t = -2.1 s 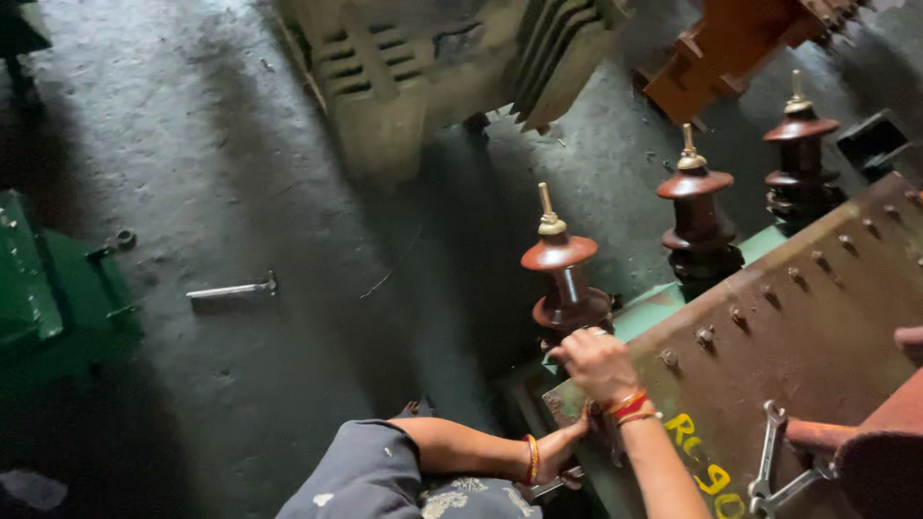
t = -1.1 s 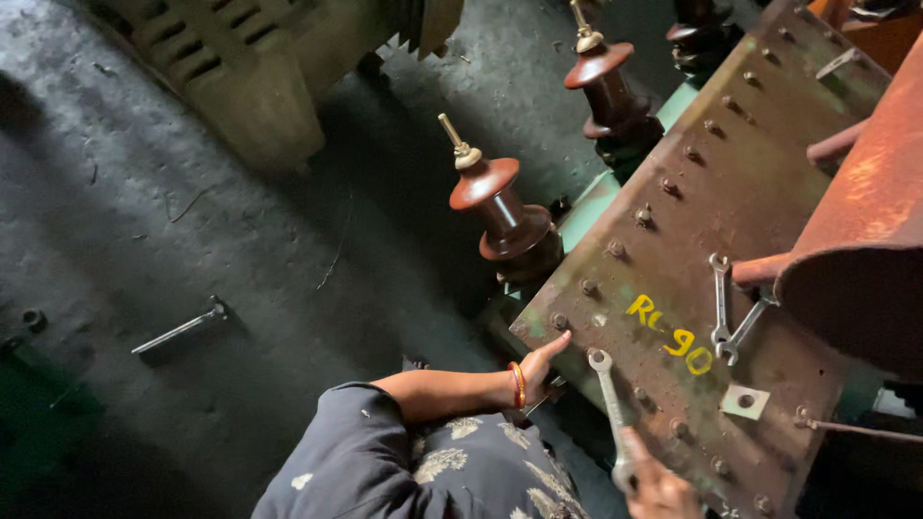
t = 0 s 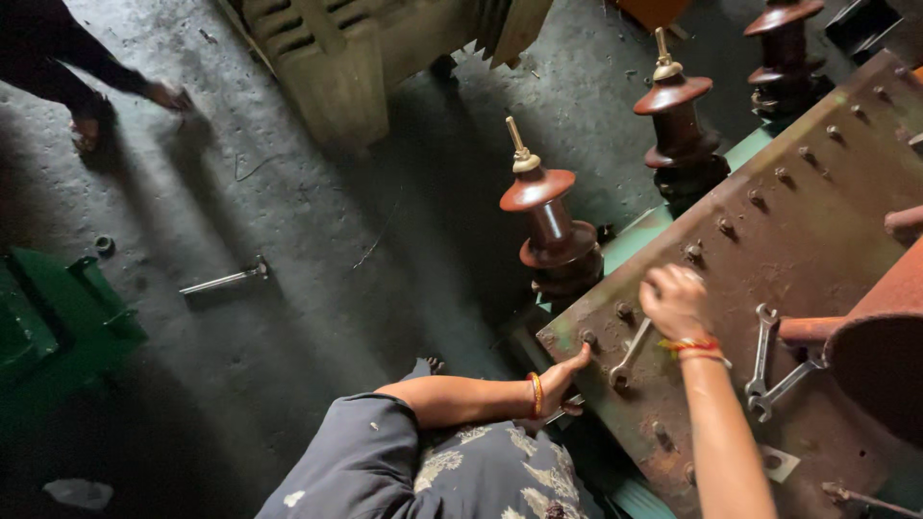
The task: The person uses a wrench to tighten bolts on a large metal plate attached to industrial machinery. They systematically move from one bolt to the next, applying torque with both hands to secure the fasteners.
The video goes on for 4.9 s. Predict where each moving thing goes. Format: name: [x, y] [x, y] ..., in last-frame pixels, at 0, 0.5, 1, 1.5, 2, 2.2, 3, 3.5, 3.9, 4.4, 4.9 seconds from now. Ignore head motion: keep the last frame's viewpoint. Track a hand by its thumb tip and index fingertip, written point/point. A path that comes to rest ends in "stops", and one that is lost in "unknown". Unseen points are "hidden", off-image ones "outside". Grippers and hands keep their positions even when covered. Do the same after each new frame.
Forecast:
large silver open-end wrench: [643, 332] [668, 430] [606, 452] [567, 401] [571, 374] [581, 368] [704, 399] [673, 405] [637, 440] [623, 446] [612, 441]
small steel open-end wrench: [560, 412] [551, 418] [550, 421] hidden hidden hidden [527, 417] stops
left hand: [588, 345]/[600, 368] [583, 346]/[597, 372] [578, 357]/[595, 390] [567, 365]/[590, 392] [550, 359]/[571, 375] [546, 363]/[567, 376] [572, 372]/[568, 379] [571, 370]/[565, 383] [566, 370]/[562, 381] [573, 366]/[568, 374] [589, 371]/[580, 379]
right hand: [643, 280]/[648, 278] [672, 458]/[702, 442] [587, 496]/[575, 474] [496, 428]/[507, 419] [474, 350]/[498, 353] [487, 344]/[508, 349] [743, 389]/[753, 406] [700, 389]/[705, 402] [657, 435]/[665, 457] [638, 444]/[641, 467] [620, 445]/[623, 477]

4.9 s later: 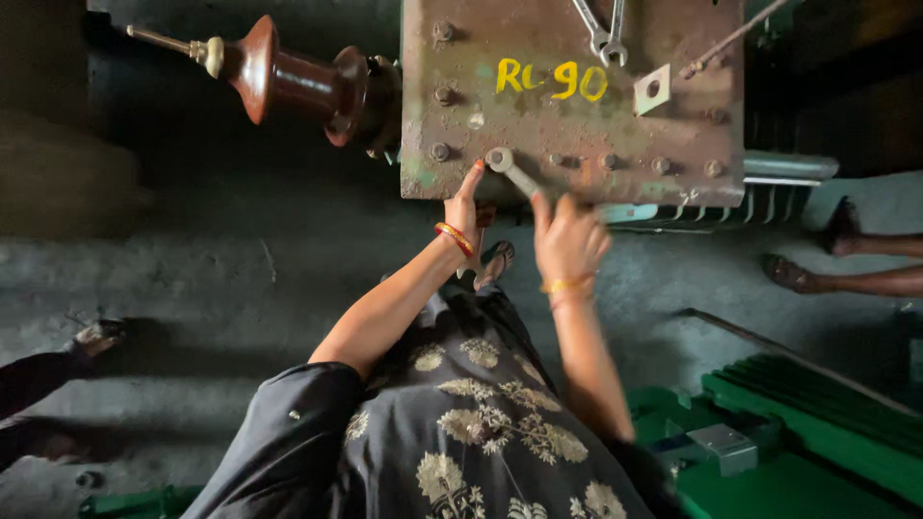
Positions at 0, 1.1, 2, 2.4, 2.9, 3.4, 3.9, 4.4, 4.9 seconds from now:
large silver open-end wrench: [537, 196] [551, 170] [543, 207] [559, 162] [547, 164] [540, 149] [547, 160] [556, 198] [558, 208]
small steel open-end wrench: [473, 248] [468, 271] [473, 266] [472, 285] [465, 283] [457, 269] [463, 265] [475, 267] [476, 273]
left hand: [478, 164]/[483, 175] [465, 196]/[480, 212] [477, 179]/[485, 206] [476, 210]/[479, 228] [466, 213]/[467, 230] [456, 186]/[465, 206] [467, 172]/[464, 207] [483, 170]/[488, 201] [487, 189]/[488, 215]
right hand: [543, 193]/[566, 211] [542, 184]/[575, 172] [537, 212]/[566, 224] [552, 172]/[594, 155] [534, 177]/[571, 154] [528, 139]/[568, 149] [534, 158]/[576, 174] [536, 199]/[574, 214] [540, 214]/[576, 230]

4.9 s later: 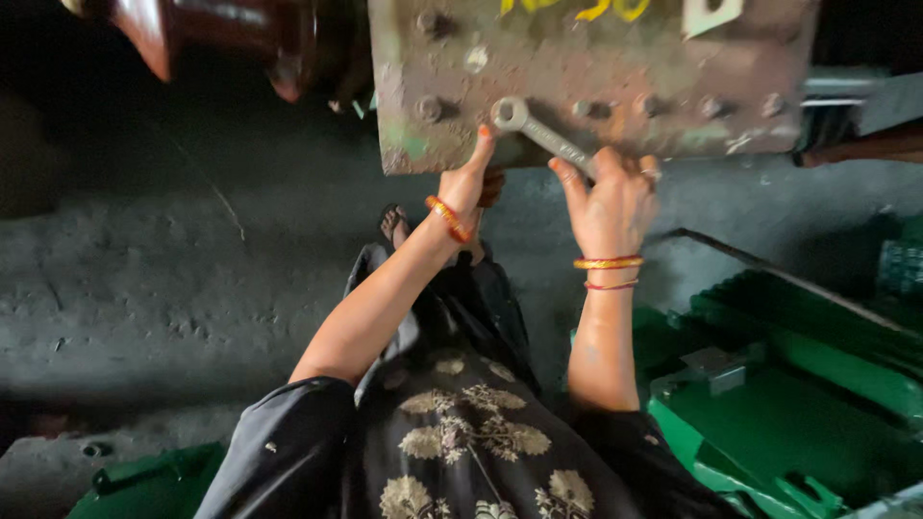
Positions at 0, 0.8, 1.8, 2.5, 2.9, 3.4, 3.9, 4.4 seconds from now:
large silver open-end wrench: [574, 156] [708, 150] [639, 111] [641, 127] [585, 198] [528, 70] [645, 68] [539, 170]
small steel open-end wrench: [475, 234] [464, 230] [511, 224] [542, 211] [549, 214] [547, 211] [547, 207] [538, 185]
left hand: [483, 130]/[485, 161] [491, 187]/[500, 190] [526, 150]/[526, 161] [540, 153]/[549, 153] [544, 148]/[557, 152] [548, 154]/[553, 143] [522, 162]/[545, 153] [517, 159]/[521, 135]
right hand: [552, 165]/[595, 182] [665, 174]/[664, 191] [632, 125]/[672, 109] [635, 139]/[663, 123] [593, 257]/[582, 239] [405, 61]/[425, 39] [654, 86]/[696, 38] [490, 241]/[481, 227]

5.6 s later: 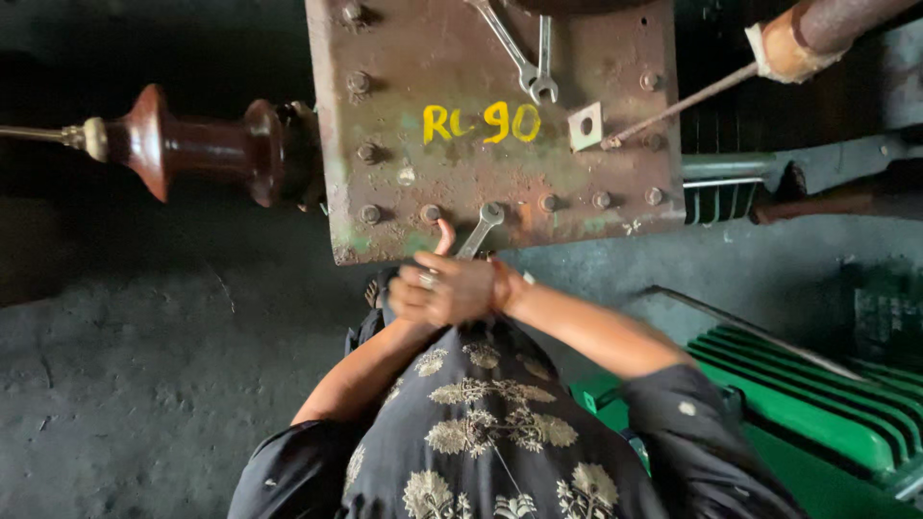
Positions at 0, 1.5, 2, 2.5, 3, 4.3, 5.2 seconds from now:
large silver open-end wrench: [466, 252] [555, 174] [546, 179] [542, 179] [538, 173] [556, 261] [463, 267]
left hand: [453, 230]/[490, 230] [457, 215]/[474, 248] [456, 217]/[468, 260] [452, 219]/[463, 260] [455, 217]/[466, 258] [466, 218]/[481, 255] [415, 259]/[431, 253]
right hand: [424, 306]/[406, 296] [578, 109]/[599, 146] [563, 120]/[618, 108] [544, 151]/[570, 147] [536, 178]/[569, 154] [566, 275]/[571, 289] [439, 261]/[432, 302]

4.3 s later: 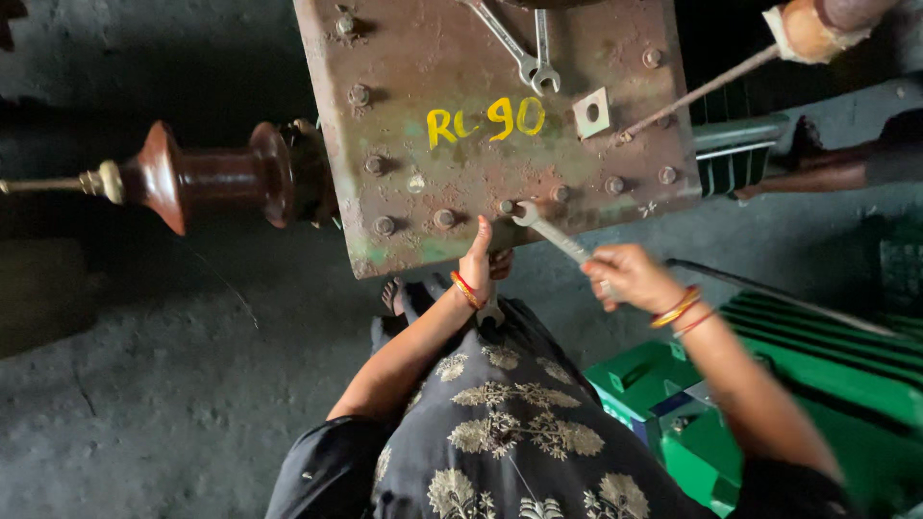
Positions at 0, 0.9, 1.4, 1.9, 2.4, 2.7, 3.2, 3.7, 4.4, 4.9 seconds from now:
large silver open-end wrench: [573, 249] [479, 266] [470, 250] [553, 246] [481, 285] [450, 294] [468, 267] [540, 264] [481, 288] [499, 273]
small steel open-end wrench: [492, 293] hidden hidden [478, 295] [467, 317] [461, 328] [467, 316] [473, 302] [473, 295] [473, 291]
left hand: [477, 215]/[495, 250] [430, 260]/[445, 254] [460, 252]/[455, 259] [433, 226]/[484, 240] [389, 255]/[437, 271] [385, 281]/[433, 298] [396, 245]/[451, 265] [428, 228]/[476, 247] [443, 257]/[481, 280] [442, 212]/[466, 246]
right hand: [584, 263]/[590, 277] [454, 262]/[452, 303] [443, 240]/[439, 277] [561, 249]/[583, 277] [473, 289]/[482, 335] [428, 287]/[419, 331] [460, 286]/[445, 312] [548, 262]/[560, 294] [461, 287]/[456, 323] [498, 281]/[504, 318]

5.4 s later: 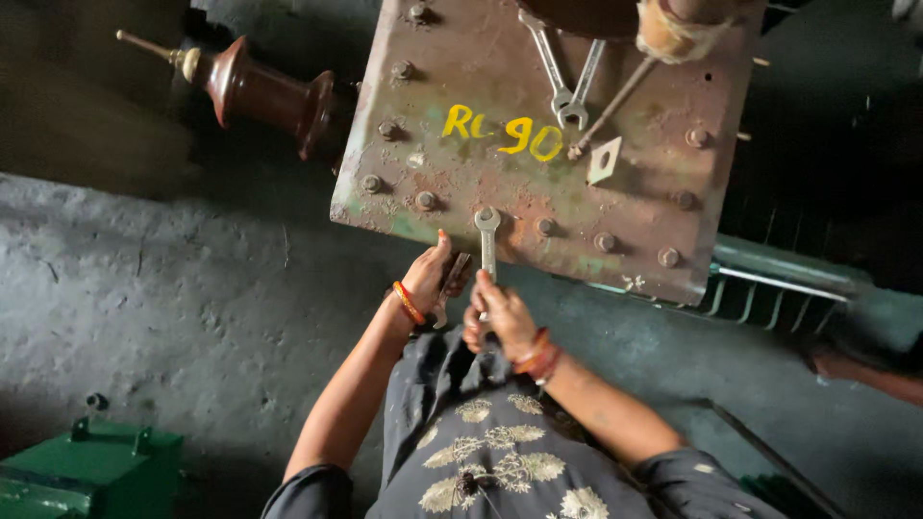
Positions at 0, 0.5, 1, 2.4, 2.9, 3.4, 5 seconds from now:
large silver open-end wrench: [487, 271] [511, 274] [499, 278] [514, 180] stops
small steel open-end wrench: [450, 283] [495, 280] hidden hidden hidden hidden hidden
left hand: [440, 231]/[456, 264] [488, 238]/[507, 277] [504, 259]/[479, 300] [481, 206]/[488, 240] [475, 194]/[482, 235] [473, 189]/[477, 222] [475, 208]/[477, 218]
right hand: [487, 272]/[486, 307] [521, 277]/[507, 310] [490, 266]/[471, 298] unknown

